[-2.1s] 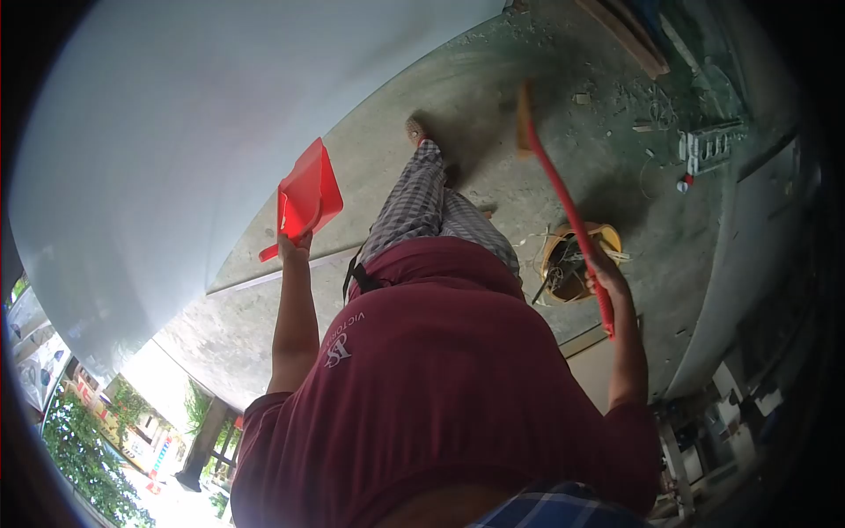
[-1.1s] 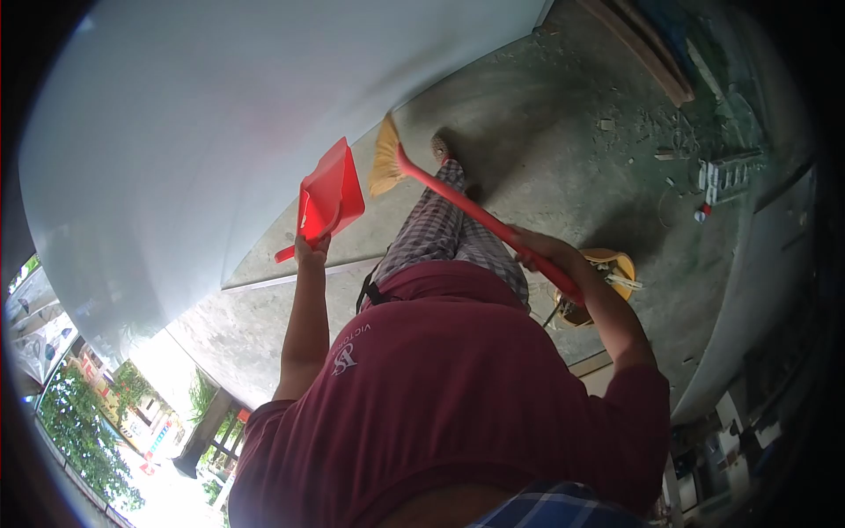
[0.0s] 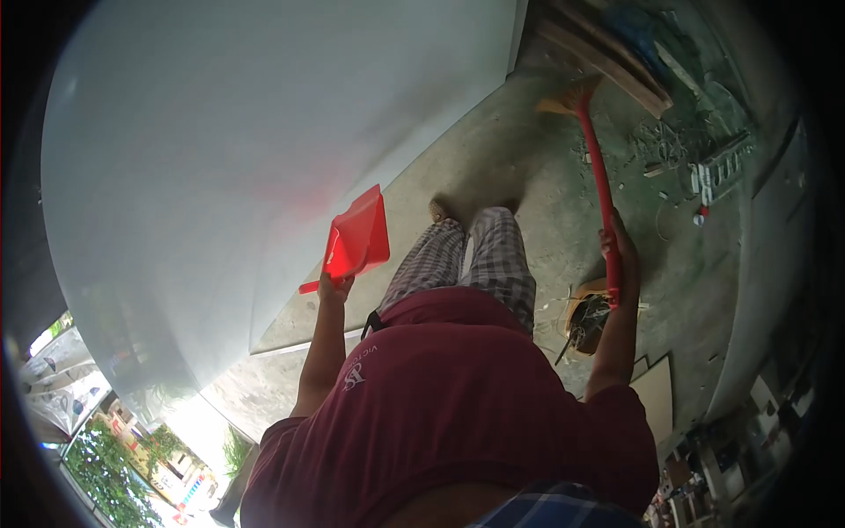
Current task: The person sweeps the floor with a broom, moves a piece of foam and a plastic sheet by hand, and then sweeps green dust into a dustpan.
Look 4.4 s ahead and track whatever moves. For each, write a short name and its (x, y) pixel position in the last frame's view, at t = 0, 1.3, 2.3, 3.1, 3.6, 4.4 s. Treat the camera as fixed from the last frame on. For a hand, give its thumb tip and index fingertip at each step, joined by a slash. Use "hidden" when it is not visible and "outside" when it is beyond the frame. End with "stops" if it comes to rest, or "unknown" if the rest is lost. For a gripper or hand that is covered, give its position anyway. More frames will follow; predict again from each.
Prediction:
red-handled straw broom: (597, 165) (690, 158) (707, 193) (679, 166) (729, 97) outside
red plastic dustpan: (357, 238) (599, 94) (610, 93) (627, 90) (646, 38) outside
left hand: (329, 267)/(336, 259) (581, 99)/(570, 100) (595, 93)/(588, 97) (612, 95)/(599, 94) (631, 33)/(618, 33) outside
right hand: (617, 218)/(611, 209) (701, 194)/(694, 197) (719, 225)/(715, 223) (701, 211)/(694, 205) (760, 154)/(755, 147) outside

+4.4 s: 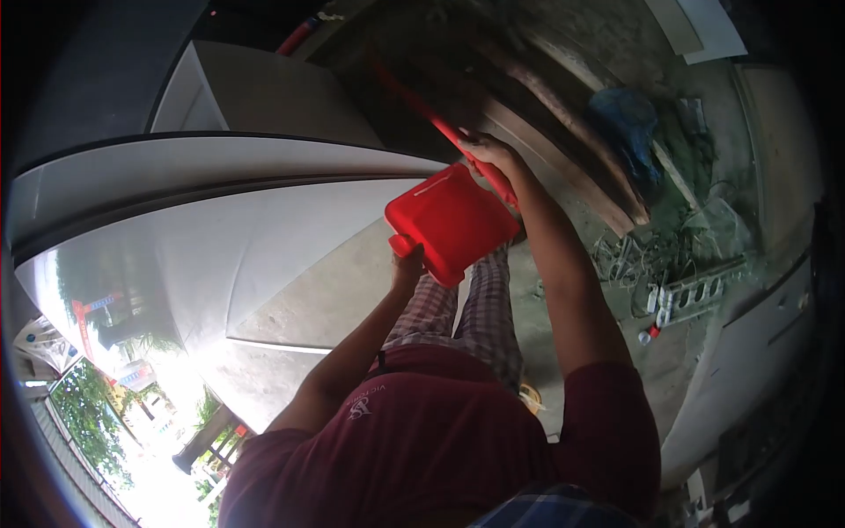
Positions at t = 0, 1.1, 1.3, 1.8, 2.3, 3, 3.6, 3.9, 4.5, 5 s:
red-handled straw broom: (436, 123) (632, 356) (639, 340) (645, 342) (639, 317) (637, 232) (590, 170) (634, 72) (669, 76) (647, 21)
red plastic dustpan: (450, 222) (514, 196) (523, 172) (526, 165) (509, 194) (443, 59) (322, 46) outside outside outside
left hand: (420, 245)/(413, 240) (476, 222)/(465, 212) (487, 193)/(473, 182) (490, 186)/(473, 171) (472, 218)/(459, 211) (401, 95)/(396, 96) (299, 87)/(293, 87) outside (430, 10)/(413, 19) (475, 9)/(461, 22)
right hand: (459, 140)/(456, 129) (609, 457)/(616, 449) (607, 450)/(616, 443) (621, 433)/(629, 425) (622, 416)/(628, 407) (652, 344)/(665, 325) (653, 292)/(664, 270) (740, 174)/(736, 165) (757, 125)/(752, 124) (745, 76)/(737, 73)

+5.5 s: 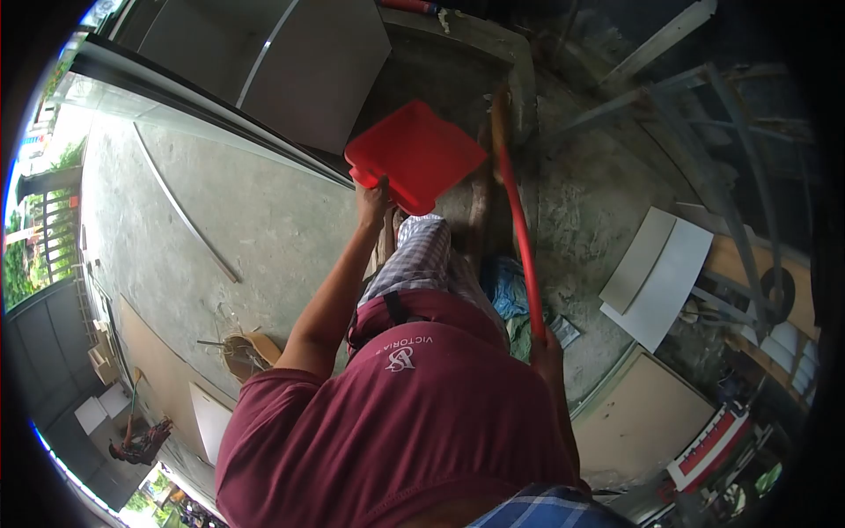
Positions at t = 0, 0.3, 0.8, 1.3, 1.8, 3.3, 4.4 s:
red-handled straw broom: (516, 211) (511, 143) (446, 104) (462, 114) (512, 118) (334, 234) (280, 405)
red plastic dustpan: (413, 156) (385, 153) (352, 146) (383, 154) (415, 160) (277, 212) (260, 317)
left hand: (385, 173)/(376, 171) (361, 175)/(356, 174) (327, 167)/(325, 169) (357, 177)/(350, 176) (386, 184)/(375, 183) (251, 210)/(256, 192) (234, 306)/(239, 296)
right hand: (535, 333)/(538, 324) (517, 190)/(520, 189) (463, 141)/(462, 145) (478, 138)/(468, 145) (516, 139)/(511, 140) (322, 281)/(319, 278) (260, 413)/(268, 407)

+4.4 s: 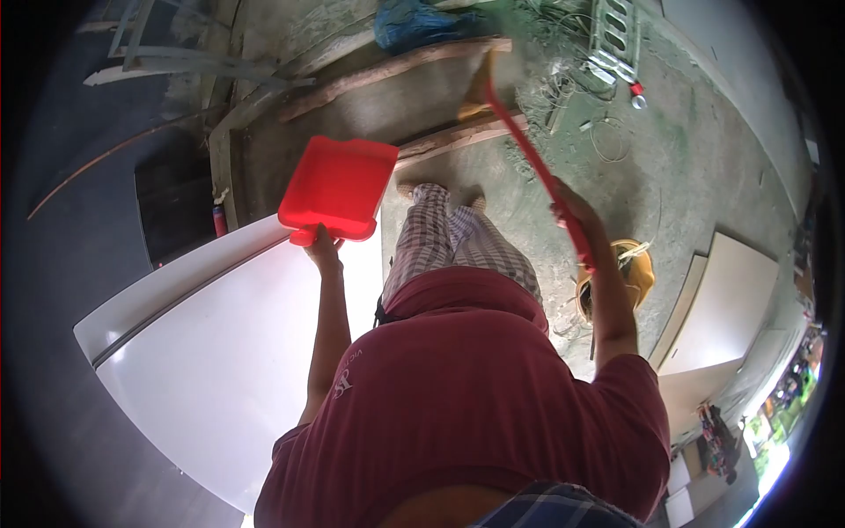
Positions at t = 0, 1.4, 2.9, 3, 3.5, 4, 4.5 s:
red-handled straw broom: (528, 150) (609, 207) (351, 114) (317, 118) (409, 61) (495, 28) (524, 10)
red plastic dustpan: (338, 187) (399, 184) (252, 155) (237, 151) (231, 119) (252, 88) (278, 55)
left hand: (322, 224)/(316, 220) (373, 209)/(357, 205) (244, 183)/(241, 186) (235, 182)/(234, 184) (224, 145)/(218, 154) (245, 107)/(236, 120) (267, 74)/(257, 88)
right hand: (557, 187)/(551, 178) (613, 273)/(613, 264) (400, 155)/(409, 166) (360, 136)/(368, 148) (444, 77)/(442, 87) (527, 58)/(528, 70) (543, 52)/(546, 57)

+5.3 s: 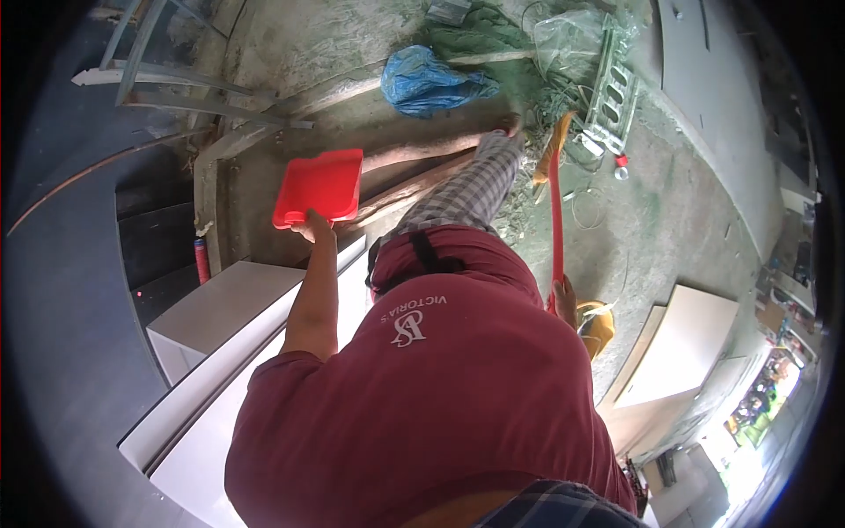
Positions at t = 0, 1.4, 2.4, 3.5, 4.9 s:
red-handled straw broom: (556, 211) (485, 167) (301, 139) (479, 106) (525, 255)
red plastic dustpan: (319, 189) (274, 232) (273, 223) (300, 188) (350, 208)
blue plastic bag: (430, 82) (430, 82) (430, 82) (479, 58) (514, 91)
left hand: (311, 207)/(298, 215) (273, 254)/(265, 263) (274, 250)/(266, 252) (292, 217)/(280, 225) (329, 226)/(308, 217)
right hand: (555, 280)/(557, 272) (527, 233)/(528, 231) (329, 139)/(334, 148) (501, 126)/(500, 136) (516, 316)/(520, 303)

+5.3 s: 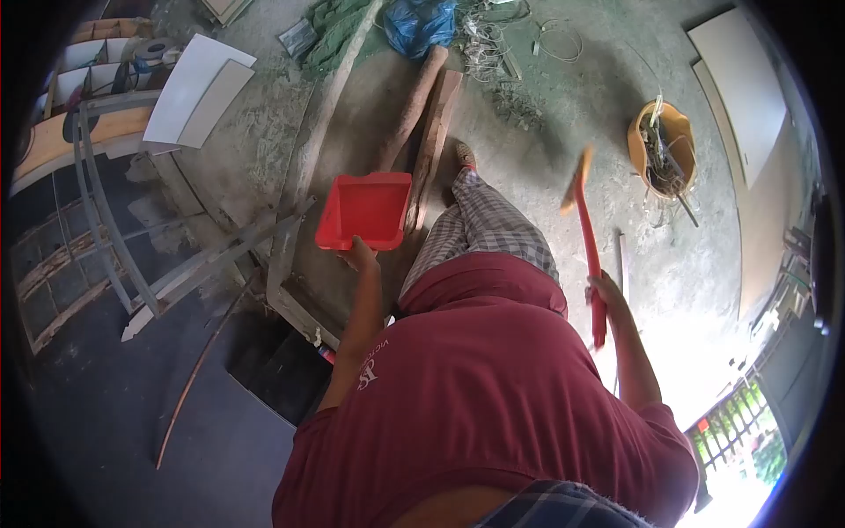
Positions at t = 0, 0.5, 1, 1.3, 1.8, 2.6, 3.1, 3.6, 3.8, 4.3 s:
red-handled straw broom: (589, 238) (532, 133) (568, 162) (626, 243) (642, 178) (680, 124) (681, 24) (667, 2) outside hidden
red plastic dustpan: (363, 211) (365, 206) (383, 198) (433, 184) (527, 182) (558, 133) (555, 38) (560, 41) (575, 16) outside
left hand: (355, 234)/(338, 240) (355, 231)/(335, 233) (370, 223)/(348, 223) (416, 203)/(396, 204) (521, 200)/(496, 199) (554, 145)/(530, 149) (559, 49)/(533, 59) (561, 47)/(537, 55) (579, 21)/(560, 29) outside
right hand: (589, 275)/(587, 273) (536, 146)/(535, 156) (573, 207)/(571, 198) (619, 287)/(621, 277) (628, 190)/(625, 195) (689, 154)/(684, 151) (689, 41)/(687, 41) (714, 42)/(707, 39) (727, 28)/(722, 26) unknown

